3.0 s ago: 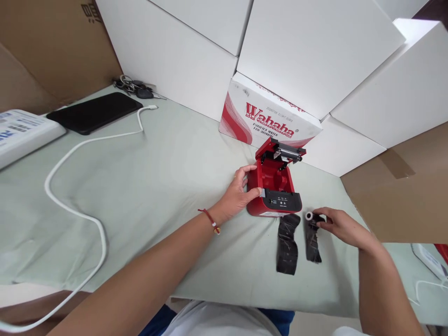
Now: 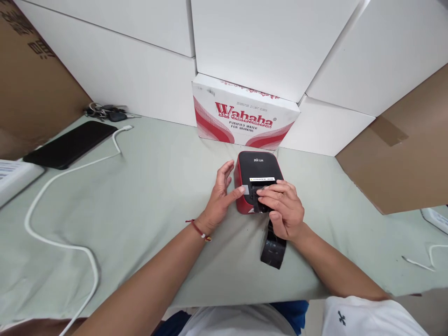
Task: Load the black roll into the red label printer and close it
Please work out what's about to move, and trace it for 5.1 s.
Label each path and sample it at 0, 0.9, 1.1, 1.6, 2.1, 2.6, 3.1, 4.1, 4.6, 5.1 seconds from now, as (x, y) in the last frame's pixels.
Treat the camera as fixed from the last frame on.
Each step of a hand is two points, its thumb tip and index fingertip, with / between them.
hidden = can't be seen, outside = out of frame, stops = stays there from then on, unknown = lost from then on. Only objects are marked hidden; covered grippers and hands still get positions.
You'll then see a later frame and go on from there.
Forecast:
black label roll: hidden (248, 191) (250, 189) (297, 218) (290, 248) stops
black label roll: (274, 245) (274, 245) (274, 245) (274, 245) (284, 250) (262, 196) (253, 196) (245, 207) (249, 216) (249, 216)
left hand: (245, 186)/(234, 161) (248, 189)/(240, 165) (248, 189)/(241, 165) (248, 188)/(241, 165) (247, 188)/(239, 166) (247, 187)/(240, 166) (248, 186)/(241, 166) (240, 175)/(247, 172) (245, 190)/(246, 171) (235, 185)/(231, 158)
right hand: (272, 212)/(254, 201) (262, 171)/(259, 174) (261, 180)/(254, 177) (313, 201)/(309, 197) (284, 223)/(275, 217) (266, 175)/(255, 170) (256, 170)/(250, 171) (275, 187)/(263, 181) (293, 192)/(278, 178) (286, 191)/(271, 178)

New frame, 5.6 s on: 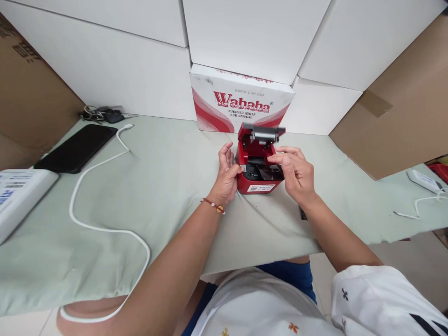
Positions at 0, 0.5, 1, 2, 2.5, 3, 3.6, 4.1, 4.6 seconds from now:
red label printer: (259, 165) (259, 161) (259, 162) (257, 161) (261, 160) (258, 154) (259, 155) (259, 161) (258, 162)
black label roll: (303, 213) (303, 213) (303, 213) (283, 178) (264, 168) (260, 171) (262, 173) (261, 168) (262, 172)
black label roll: (265, 171) (267, 169) (296, 188) (279, 202) (270, 210) stops
left hand: (244, 168)/(232, 144) (244, 168)/(237, 150) (244, 166)/(239, 149) (244, 166)/(238, 152) (253, 171)/(250, 156) (263, 182)/(272, 182) (263, 184)/(271, 182) (244, 165)/(245, 150) (244, 165)/(232, 146)
right hand: (284, 158)/(266, 163) (261, 163)/(254, 160) (302, 172)/(297, 168) (292, 166)/(279, 157) (261, 162)/(255, 161) (262, 115)/(258, 115) (270, 154)/(261, 157) (270, 160)/(260, 163) (266, 185)/(256, 177)

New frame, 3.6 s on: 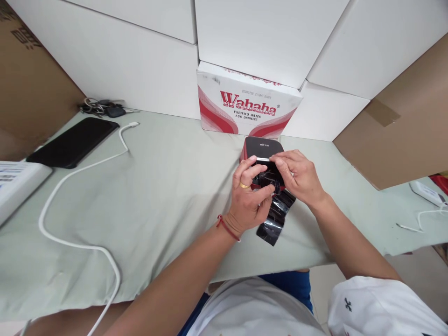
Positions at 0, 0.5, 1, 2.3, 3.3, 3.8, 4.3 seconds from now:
black label roll: (270, 181) (266, 176) (267, 180) (271, 172) (303, 216) stops
black label roll: (275, 218) (275, 218) (275, 218) (275, 218) (293, 231) (273, 170) (270, 172)
left hand: (267, 191)/(275, 189) (248, 169)/(250, 154) (248, 169)/(235, 148) (252, 168)/(243, 152) stops
right hand: (276, 160)/(266, 162) (276, 166)/(264, 168) (271, 191)/(260, 183) (265, 167)/(261, 165) (291, 208)/(284, 207) (266, 158)/(259, 155) (262, 161)/(258, 161)

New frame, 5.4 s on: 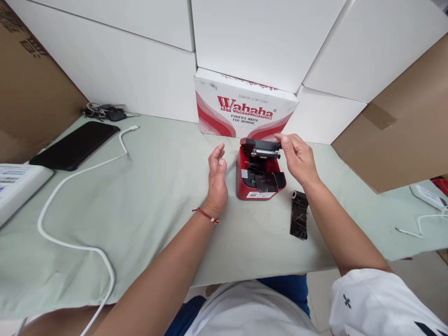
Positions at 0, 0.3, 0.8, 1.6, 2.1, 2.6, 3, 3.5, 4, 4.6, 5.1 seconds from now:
black label roll: (299, 215) (299, 215) (299, 215) (299, 215) (299, 215) (299, 215) (300, 215) (289, 215) (260, 168) (256, 175) (259, 175)
black label roll: (265, 180) (265, 180) (267, 175) (258, 172) (263, 175) (285, 201) (263, 222) stops
left hand: (222, 158)/(224, 145) (230, 162)/(244, 156) (248, 169)/(248, 167) (246, 174)/(236, 156) (246, 173)/(239, 160) (246, 173)/(238, 160) (246, 173)/(238, 160) (246, 173)/(238, 161) (246, 173)/(239, 161) (261, 179)/(248, 159) (260, 182)/(243, 154)
right hand: (281, 131)/(268, 136) (282, 164)/(267, 164) (281, 171)/(266, 170) (270, 161)/(264, 176) (261, 167)/(259, 163) (299, 183)/(300, 179) (299, 195)/(296, 189) (288, 199)/(274, 189) (260, 164)/(253, 162) (271, 197)/(259, 188) (282, 128)/(276, 123)

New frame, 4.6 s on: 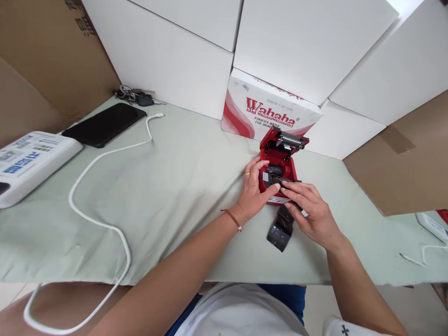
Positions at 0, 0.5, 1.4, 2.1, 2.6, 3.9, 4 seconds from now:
black label roll: (278, 180) (281, 180) (287, 185) (283, 178) (283, 180) (324, 227) (324, 227)
black label roll: (281, 229) (281, 229) (281, 229) (281, 229) (281, 229) (309, 200) (291, 187)
left hand: (279, 184)/(268, 163) (277, 187)/(264, 157) (272, 181)/(273, 172) (264, 177)/(254, 148) (249, 169)/(249, 169) (252, 184)/(252, 183) (252, 184)/(252, 183)
right hand: (288, 204)/(278, 193) (308, 138)/(300, 132) (301, 177)/(288, 178) (294, 194)/(279, 193) (275, 172)/(270, 168) (307, 183)/(295, 176) (298, 173)/(287, 165)

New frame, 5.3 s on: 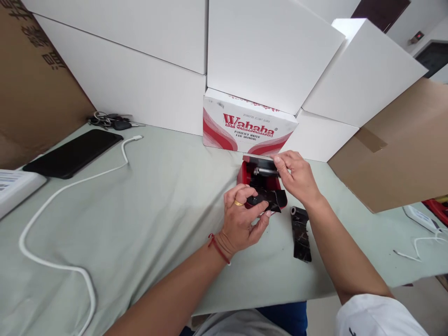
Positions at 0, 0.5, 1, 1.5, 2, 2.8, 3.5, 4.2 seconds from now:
black label roll: (301, 233) (301, 233) (301, 233) (301, 233) (301, 233) (301, 233) (314, 252) (258, 198)
black label roll: (266, 199) (264, 198) (264, 200) (262, 201) (265, 195) (296, 217) (281, 234) (281, 234)
left hand: (264, 211)/(268, 207) (240, 187)/(249, 174) (244, 191)/(230, 165) (246, 193)/(237, 168) (246, 192)/(240, 177) stops
right hand: (271, 160)/(265, 161) (272, 190)/(262, 184) (273, 207)/(263, 201) (271, 202)/(267, 208) (263, 180)/(260, 181) (292, 204)/(290, 203) (314, 226)/(302, 221) (259, 181)/(251, 179)

